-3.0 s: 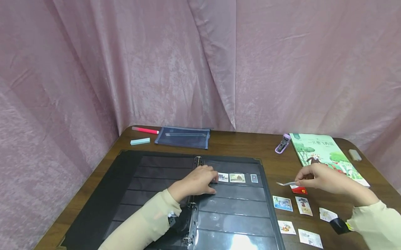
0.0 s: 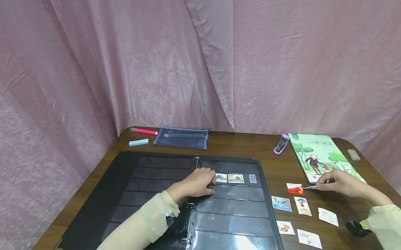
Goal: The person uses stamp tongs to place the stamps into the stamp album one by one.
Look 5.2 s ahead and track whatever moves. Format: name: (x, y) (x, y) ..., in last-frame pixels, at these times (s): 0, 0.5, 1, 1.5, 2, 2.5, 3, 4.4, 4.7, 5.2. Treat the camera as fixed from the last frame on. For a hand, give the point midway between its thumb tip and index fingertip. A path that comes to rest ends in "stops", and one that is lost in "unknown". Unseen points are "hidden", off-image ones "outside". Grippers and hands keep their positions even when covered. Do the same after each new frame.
metal stamp tongs: (311, 187) (313, 184) (310, 179) (293, 173) (269, 172) (253, 173) (243, 178) (242, 185) (245, 182) (256, 179)
red flag stamp: (295, 189) (296, 186) (291, 180) (276, 175) (252, 175) (236, 176) (227, 181) (224, 191) stops
right hand: (315, 186) (317, 183) (313, 179) (296, 173) (271, 172) (253, 174) (243, 178) (243, 184) (248, 180) (259, 178)

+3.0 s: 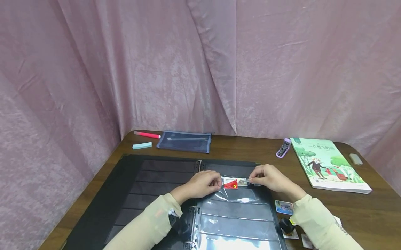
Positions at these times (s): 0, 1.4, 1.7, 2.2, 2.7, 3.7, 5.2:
metal stamp tongs: (246, 181) (246, 188) (249, 184) (260, 181) (275, 184) (303, 196) (300, 203)
red flag stamp: (231, 183) (228, 193) stops
right hand: (247, 181) (247, 187) (252, 183) (262, 180) (279, 183) (309, 196) (303, 202)

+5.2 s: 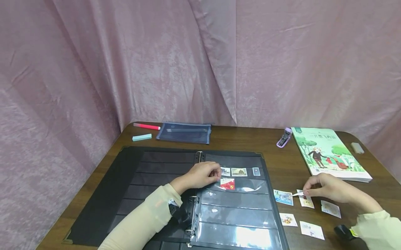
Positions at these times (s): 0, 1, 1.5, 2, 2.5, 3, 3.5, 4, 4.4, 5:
metal stamp tongs: (300, 194) (301, 180) (283, 168) (266, 167) (260, 172) (258, 176) (257, 178) (259, 176) (267, 172) (286, 175)
blue picture stamp: (283, 197) (283, 184) (266, 173) (251, 171) (245, 178) (244, 183) stops
right hand: (303, 193) (303, 179) (284, 168) (268, 166) (261, 172) (259, 175) (259, 177) (262, 174) (270, 171) (288, 174)

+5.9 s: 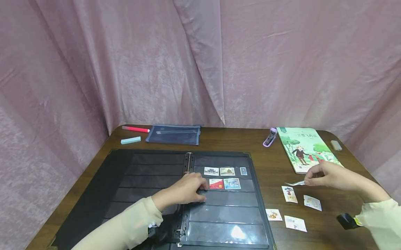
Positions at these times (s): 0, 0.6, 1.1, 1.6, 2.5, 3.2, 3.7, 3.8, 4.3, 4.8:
metal stamp tongs: (299, 183) (309, 189) (303, 190) (302, 191) (298, 194) (295, 189) (296, 193) (295, 193) (290, 192) (287, 185)
tall white stamp with a figure: (289, 194) (289, 194) (289, 194) (286, 197) (283, 202) (280, 195) (279, 196) (279, 196) (275, 196) (271, 187)
right hand: (303, 182) (312, 188) (307, 189) (306, 190) (302, 192) (298, 188) (300, 191) (298, 191) (293, 190) (290, 184)

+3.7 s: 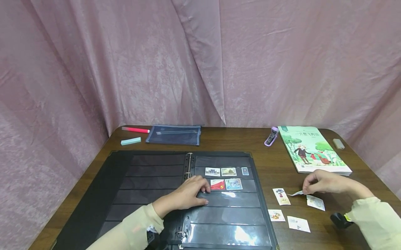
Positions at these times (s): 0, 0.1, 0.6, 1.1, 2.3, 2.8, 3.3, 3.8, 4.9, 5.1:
metal stamp tongs: (299, 193) (298, 193) (292, 192) (290, 185) (245, 174) (232, 179) (229, 187) (228, 191) (244, 181) (248, 181)
tall white stamp with a figure: (281, 197) (281, 197) (277, 196) (274, 187) (230, 175) (217, 181) (214, 188) (215, 196) stops
right hand: (302, 191) (301, 191) (296, 191) (293, 184) (248, 173) (234, 179) (230, 185) (230, 190) (246, 181) (251, 180)

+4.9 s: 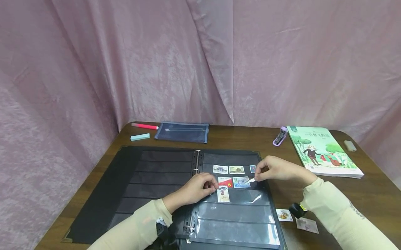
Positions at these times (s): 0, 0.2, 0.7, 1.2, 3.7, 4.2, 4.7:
metal stamp tongs: (252, 180) (257, 179) (275, 184) (295, 196) (299, 209) (309, 206) (313, 196)
white stamp with an orange picture: (284, 215) (284, 215) (284, 215) (284, 215) (283, 214) (289, 211) (292, 200)
right hand: (254, 179) (259, 178) (278, 183) (300, 193) (302, 207) (314, 204) (318, 195)

